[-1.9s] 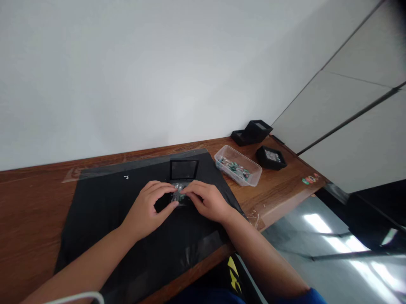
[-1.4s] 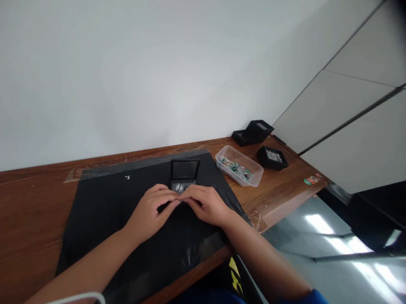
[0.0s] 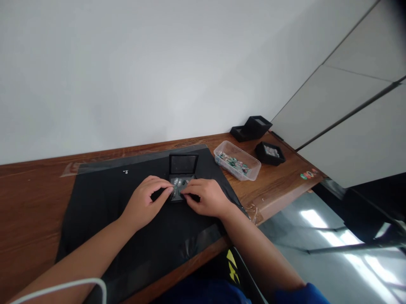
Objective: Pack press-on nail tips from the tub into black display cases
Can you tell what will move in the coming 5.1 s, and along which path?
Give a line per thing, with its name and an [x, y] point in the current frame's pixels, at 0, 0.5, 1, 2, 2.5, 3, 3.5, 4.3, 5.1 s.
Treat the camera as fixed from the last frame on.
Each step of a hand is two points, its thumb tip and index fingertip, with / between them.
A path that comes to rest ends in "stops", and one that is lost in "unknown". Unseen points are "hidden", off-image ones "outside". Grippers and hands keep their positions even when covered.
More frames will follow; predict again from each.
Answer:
left hand: [170, 188]/[173, 189] [169, 187]/[171, 189] [170, 187]/[171, 188] [174, 193]/[178, 193] [175, 195]/[178, 193] [177, 199]/[179, 196] [175, 197]/[178, 194] [179, 199]/[177, 197] [177, 199]/[178, 199]
right hand: [187, 196]/[181, 196] [187, 194]/[181, 191] [184, 198]/[180, 193] [183, 196]/[182, 187] [182, 197]/[178, 194] [184, 195]/[180, 194] [185, 195]/[178, 190] [182, 199]/[177, 194] [182, 200]/[175, 197]

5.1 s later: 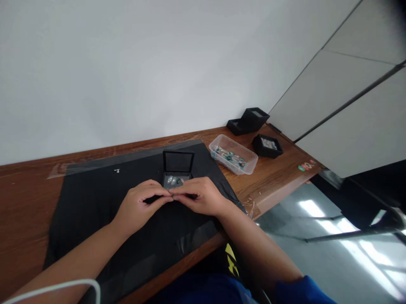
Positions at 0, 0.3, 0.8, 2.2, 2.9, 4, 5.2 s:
left hand: [170, 196]/[171, 197] [167, 191]/[170, 192] [169, 198]/[173, 197] [168, 195]/[169, 197] [171, 202]/[167, 187] [154, 179]/[156, 184] [164, 190]/[165, 185]
right hand: [175, 197]/[168, 194] [186, 187]/[177, 187] [189, 188]/[177, 188] [171, 204]/[166, 193] [169, 203]/[161, 198] [185, 197]/[179, 189] [190, 180]/[189, 180]

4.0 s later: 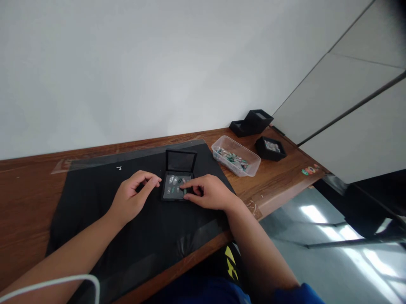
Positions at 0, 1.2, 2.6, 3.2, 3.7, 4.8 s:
green press-on nail tip: hidden hidden [240, 153] [230, 156] [187, 189] [185, 189]
left hand: [157, 179]/[158, 183] [166, 189]/[166, 185] [164, 185]/[166, 186] [163, 186]/[166, 185] [164, 185]/[166, 186] [167, 191]/[166, 186]
right hand: [186, 197]/[181, 189] [192, 180]/[191, 180] [242, 156]/[240, 155] [236, 159]/[232, 158] [194, 191]/[187, 190] [196, 192]/[195, 187]

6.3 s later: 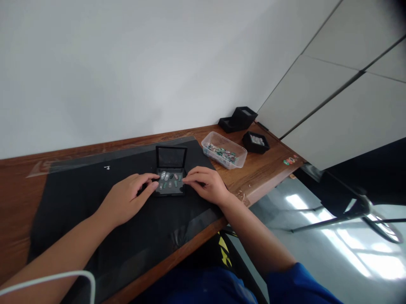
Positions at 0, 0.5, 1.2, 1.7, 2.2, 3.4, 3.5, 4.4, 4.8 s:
right hand: [187, 181]/[183, 184] [186, 183]/[178, 184] [181, 192]/[181, 189] [185, 183]/[187, 186] [183, 182]/[186, 184] [181, 186]/[178, 182] stops

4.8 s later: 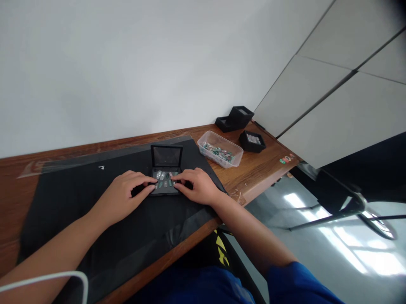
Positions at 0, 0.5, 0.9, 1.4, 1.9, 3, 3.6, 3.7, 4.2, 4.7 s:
black hinged display case: [166, 173] [166, 173] [165, 173] [164, 174] [161, 178] [161, 178] [162, 179] [161, 179] [265, 120] [256, 138]
left hand: [155, 187]/[157, 184] [156, 190]/[155, 177] [152, 183]/[152, 181] [158, 192]/[148, 182] [159, 193]/[147, 180] [155, 188]/[149, 164] [155, 189]/[150, 166] stops
right hand: [175, 185]/[171, 179] [183, 177]/[177, 177] [179, 173]/[176, 165] [169, 152]/[167, 142] [171, 162]/[163, 161] [163, 199]/[158, 157] [162, 201]/[155, 160] [163, 201]/[155, 161] [258, 126]/[269, 107] [259, 144]/[254, 127]

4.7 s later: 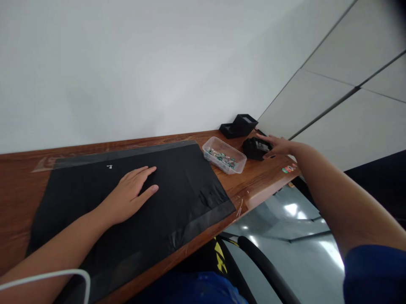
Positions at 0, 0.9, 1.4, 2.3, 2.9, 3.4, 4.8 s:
black hinged display case: [227, 128] [227, 127] [225, 128] [135, 147] [135, 169] [150, 174] [149, 182]
left hand: [155, 186]/[155, 169] [159, 190]/[161, 173] [160, 191]/[162, 175] [94, 150]/[142, 153] [134, 171]/[149, 159] [151, 189]/[156, 169] [157, 207]/[157, 173]
right hand: [263, 153]/[257, 135] [226, 136]/[234, 129] [225, 136]/[232, 132] [152, 163]/[153, 163] [152, 179]/[148, 167] [152, 198]/[149, 156] [157, 210]/[150, 164]

